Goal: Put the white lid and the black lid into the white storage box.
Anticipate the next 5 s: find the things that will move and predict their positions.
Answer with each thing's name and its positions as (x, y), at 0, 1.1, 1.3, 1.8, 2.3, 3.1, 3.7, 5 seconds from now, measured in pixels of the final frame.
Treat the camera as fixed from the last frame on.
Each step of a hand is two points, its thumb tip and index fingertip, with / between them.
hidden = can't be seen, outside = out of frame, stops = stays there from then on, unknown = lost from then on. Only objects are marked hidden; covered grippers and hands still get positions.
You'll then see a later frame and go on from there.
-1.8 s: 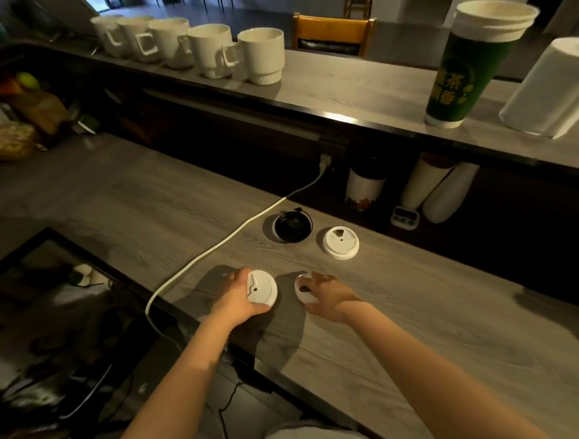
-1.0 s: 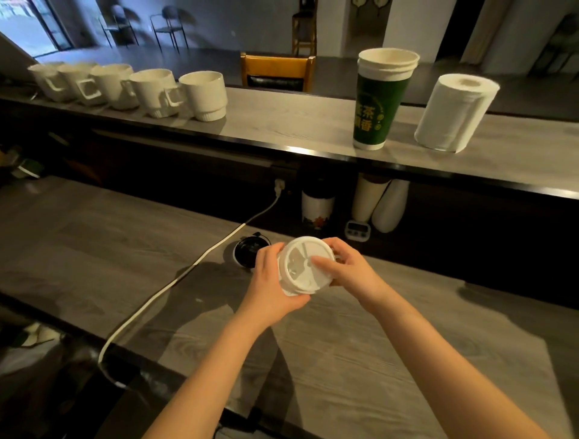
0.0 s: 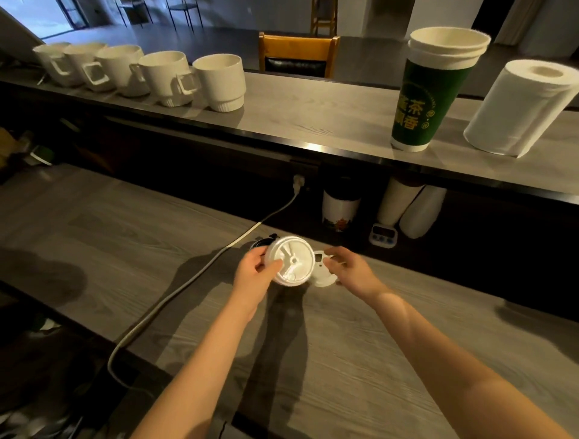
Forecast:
white cup lid stack: (290, 261) (289, 250) (304, 261) (315, 276) (337, 260) (339, 258) (369, 263) outside
white cup lid: (323, 269) (313, 249) hidden hidden hidden hidden hidden hidden
black cup lid: (262, 244) (262, 244) (262, 244) (262, 244) (268, 252) (277, 260) (320, 273) outside
left hand: (279, 264)/(270, 248) (283, 243)/(276, 238) (290, 245)/(286, 244) (305, 277)/(302, 255) (281, 261)/(278, 259) (268, 264)/(260, 257) (310, 275)/(305, 274) outside
right hand: (323, 259)/(322, 253) (300, 269)/(321, 223) (297, 285)/(313, 229) (313, 303)/(323, 243) (337, 260)/(349, 241) (341, 257)/(351, 243) (372, 263)/(381, 251) outside

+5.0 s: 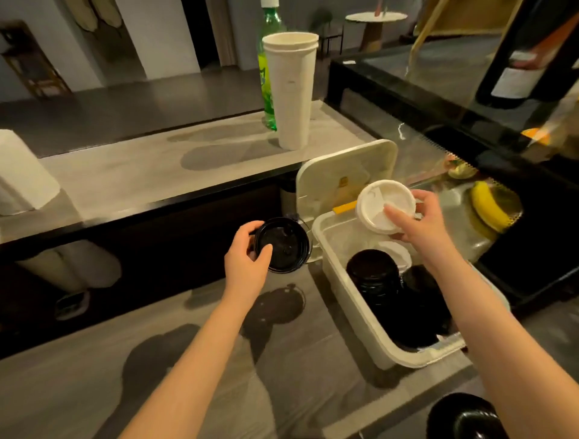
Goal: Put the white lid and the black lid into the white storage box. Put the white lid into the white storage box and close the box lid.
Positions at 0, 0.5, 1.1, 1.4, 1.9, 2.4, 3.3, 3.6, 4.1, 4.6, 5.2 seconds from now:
white cup lid stack: (385, 206) (391, 242) (388, 250) (393, 250) stops
black cup lid: (281, 244) (317, 236) (319, 237) (339, 224) (366, 234) (433, 277) (429, 287) stops
left hand: (271, 245)/(266, 222) (301, 237)/(299, 214) (304, 240)/(298, 218) (317, 224)/(316, 209) (354, 262)/(345, 236) (374, 282)/(368, 261) (231, 301)/(213, 276) (84, 367)/(65, 344) outside outside outside
right hand: (384, 207)/(402, 194) (388, 242)/(379, 226) (391, 265)/(375, 237) (377, 203)/(373, 201) (378, 229)/(366, 214) (425, 252)/(415, 256) (264, 280)/(256, 245) (141, 336)/(139, 300) outside outside/(5, 361) outside

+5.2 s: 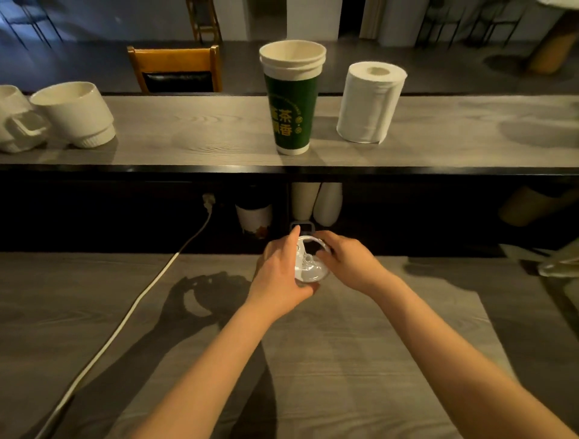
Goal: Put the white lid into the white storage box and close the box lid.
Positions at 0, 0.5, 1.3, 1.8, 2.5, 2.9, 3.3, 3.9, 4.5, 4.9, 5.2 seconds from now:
white cup lid with opening: (309, 259) (475, 274) outside outside outside outside stops
left hand: (318, 281)/(295, 222) (467, 296)/(447, 246) outside outside outside outside outside outside outside outside outside
right hand: (316, 250)/(312, 230) (501, 262)/(488, 243) outside outside outside outside outside outside outside outside outside

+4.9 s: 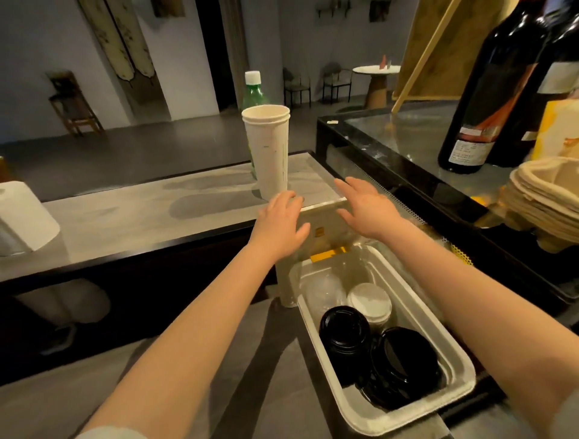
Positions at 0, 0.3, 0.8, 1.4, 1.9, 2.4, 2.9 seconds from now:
white storage box with lid: (375, 326) (375, 320) (384, 328) (401, 356) (374, 337) (372, 333) (354, 307)
left hand: (308, 219)/(302, 194) (305, 226)/(294, 220) (319, 237)/(306, 236) (347, 297)/(334, 287) outside/(367, 401) (394, 432)/(374, 388) (370, 378)/(352, 338)
right hand: (338, 210)/(338, 178) (334, 218)/(343, 214) (346, 230)/(353, 229) (384, 289)/(377, 255) (425, 411)/(411, 350) (428, 412)/(410, 354) (398, 366)/(383, 313)

